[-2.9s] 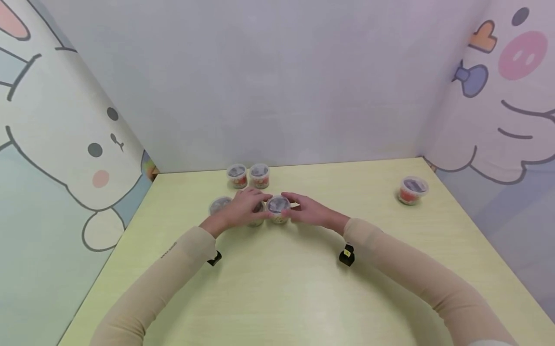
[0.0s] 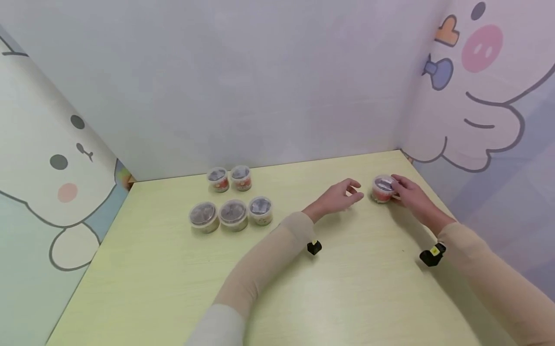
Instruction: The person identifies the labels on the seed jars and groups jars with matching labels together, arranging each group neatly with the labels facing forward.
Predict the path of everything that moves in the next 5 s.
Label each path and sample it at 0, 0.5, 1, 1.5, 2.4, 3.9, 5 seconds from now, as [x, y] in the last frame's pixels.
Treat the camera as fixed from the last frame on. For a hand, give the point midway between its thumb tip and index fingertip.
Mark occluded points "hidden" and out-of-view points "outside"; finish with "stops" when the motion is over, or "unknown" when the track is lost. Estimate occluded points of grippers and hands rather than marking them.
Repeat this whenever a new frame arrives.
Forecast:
seed jar with red label: [383, 188] [374, 195] [374, 196] [374, 196] [366, 195] [282, 177] [279, 179]
left hand: [365, 191] [372, 193] [372, 193] [373, 194] [363, 188] [276, 168] [274, 170]
right hand: [397, 177] [385, 187] [386, 187] [385, 188] [378, 186] [288, 168] [285, 169]

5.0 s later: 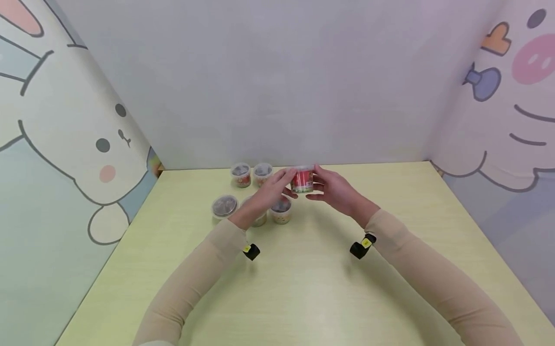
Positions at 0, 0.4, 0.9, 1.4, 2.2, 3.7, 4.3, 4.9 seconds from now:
seed jar with red label: [302, 180] [301, 181] [300, 180] [297, 180] [291, 171] [283, 175] stops
left hand: [297, 170] [297, 171] [292, 169] [290, 169] [287, 157] [280, 171] [282, 174] [282, 175]
right hand: [308, 170] [305, 171] [307, 169] [302, 172] [298, 162] [288, 167] stops

